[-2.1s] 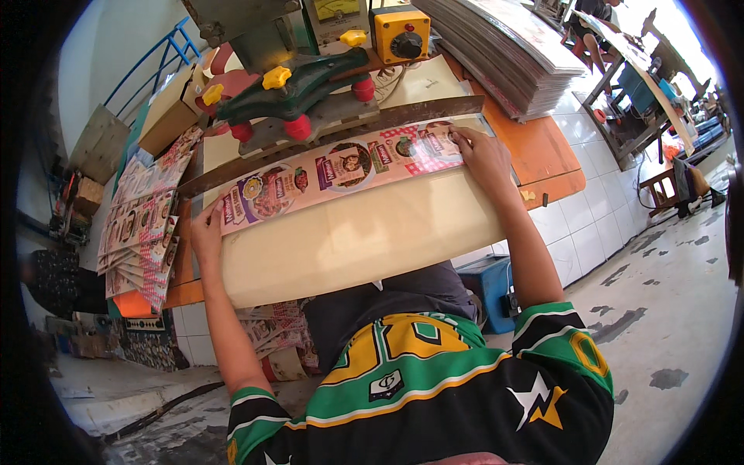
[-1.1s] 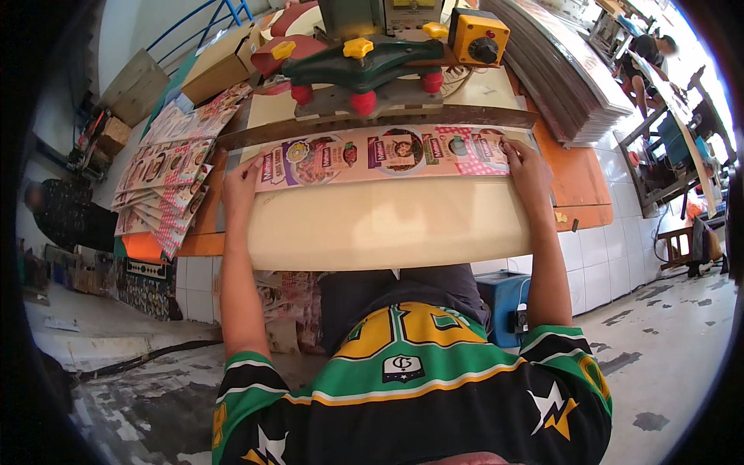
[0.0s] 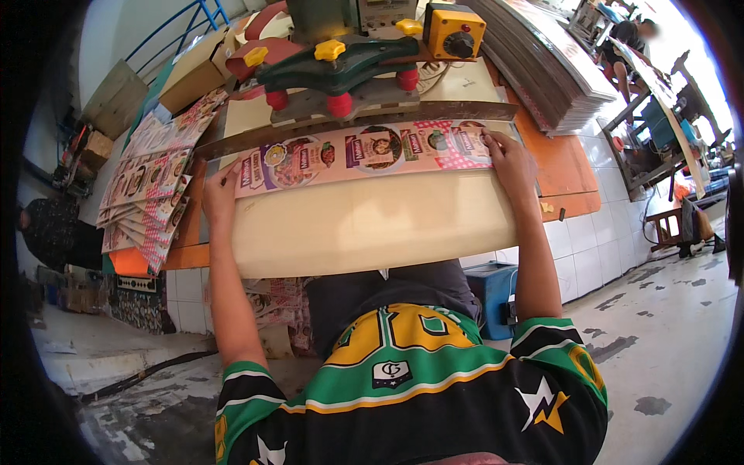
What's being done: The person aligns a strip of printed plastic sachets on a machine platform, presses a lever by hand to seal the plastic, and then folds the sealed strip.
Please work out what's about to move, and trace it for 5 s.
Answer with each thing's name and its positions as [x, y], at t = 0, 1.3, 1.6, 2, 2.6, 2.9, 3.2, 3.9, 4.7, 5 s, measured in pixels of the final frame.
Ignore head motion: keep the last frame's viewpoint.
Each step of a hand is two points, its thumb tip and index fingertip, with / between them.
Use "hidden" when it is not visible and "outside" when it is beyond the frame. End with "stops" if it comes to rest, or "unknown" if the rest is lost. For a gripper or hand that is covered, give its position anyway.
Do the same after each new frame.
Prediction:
left hand: [237, 165]/[236, 161] [236, 166]/[235, 162] [236, 165]/[236, 161] [237, 166]/[237, 161] [239, 167]/[238, 162] [238, 166]/[238, 162] [238, 167]/[237, 163] [235, 166]/[235, 161] [234, 168]/[234, 163] [234, 188]/[233, 179]

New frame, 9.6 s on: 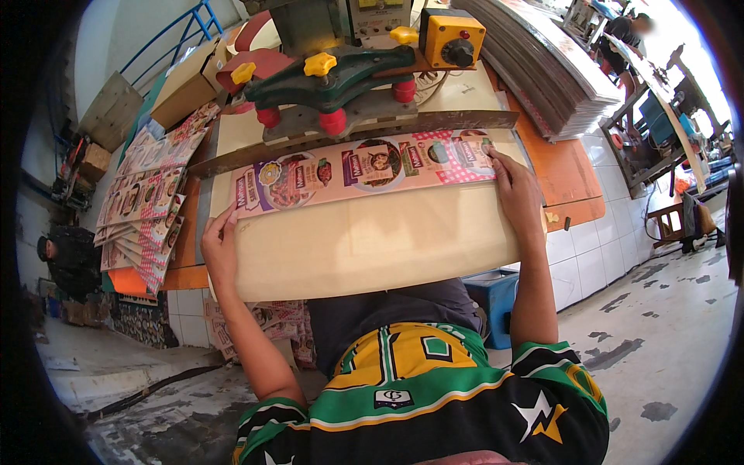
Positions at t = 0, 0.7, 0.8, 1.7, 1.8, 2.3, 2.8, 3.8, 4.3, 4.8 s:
left hand: [232, 216]/[231, 203] [233, 215]/[231, 202] [233, 215]/[231, 202] [233, 191]/[235, 177] [234, 191]/[235, 177] [234, 191]/[234, 178] [233, 193]/[235, 178] [228, 194]/[221, 183] [222, 192]/[228, 198] [201, 199]/[209, 202]
right hand: [497, 161]/[492, 151] [497, 161]/[493, 150] [497, 161]/[493, 150] [487, 144]/[487, 136] [488, 144]/[488, 138] [488, 144]/[488, 136] [488, 144]/[486, 137] [498, 146]/[499, 125] [508, 143]/[524, 114] [519, 141]/[532, 114]

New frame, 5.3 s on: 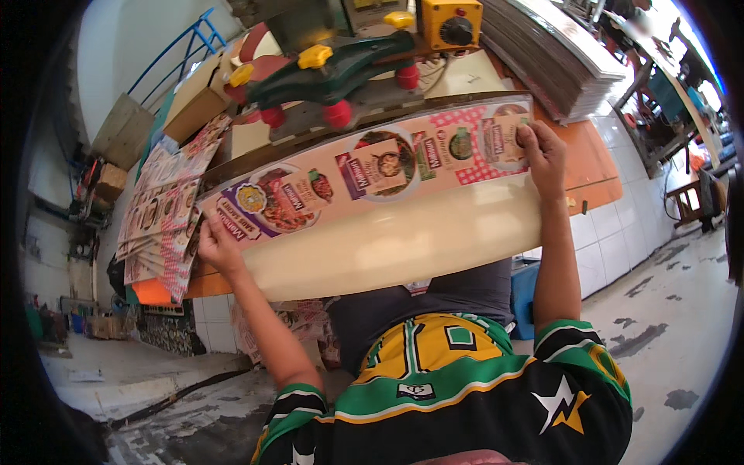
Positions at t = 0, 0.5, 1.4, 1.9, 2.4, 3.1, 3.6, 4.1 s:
pink printed strip in clear plastic sleeve: [366, 170] [367, 169] [366, 168] [371, 181] [388, 244] [405, 281] [406, 282] [398, 289]
left hand: [210, 214]/[221, 217] [209, 214]/[221, 218] [205, 215]/[208, 215] [204, 227]/[214, 229] [215, 291]/[222, 290] [399, 226]/[401, 199] [408, 226]/[399, 223] [403, 246]/[392, 241]
right hand: [521, 129]/[517, 133] [517, 128]/[515, 135] [510, 132]/[515, 135] [510, 131]/[506, 137] [506, 142]/[498, 153] [439, 241]/[439, 233] [428, 254]/[431, 244] [421, 268]/[422, 255]

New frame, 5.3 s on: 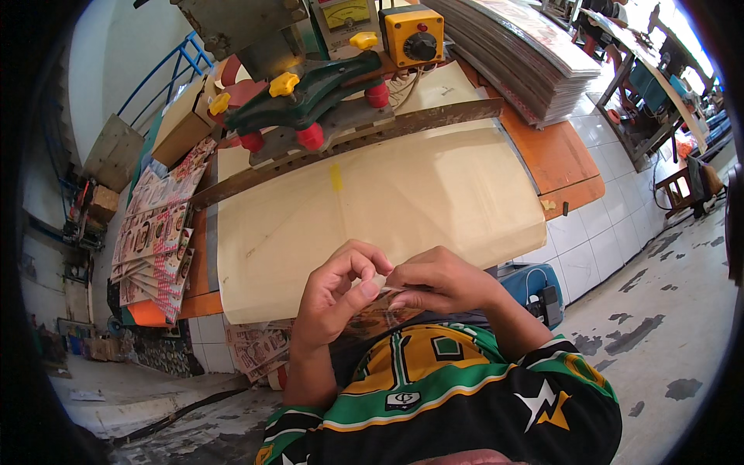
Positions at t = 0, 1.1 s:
left hand: [376, 286]/[369, 286] [335, 322]/[345, 322]
right hand: [396, 308]/[398, 294] [396, 325]/[398, 314]

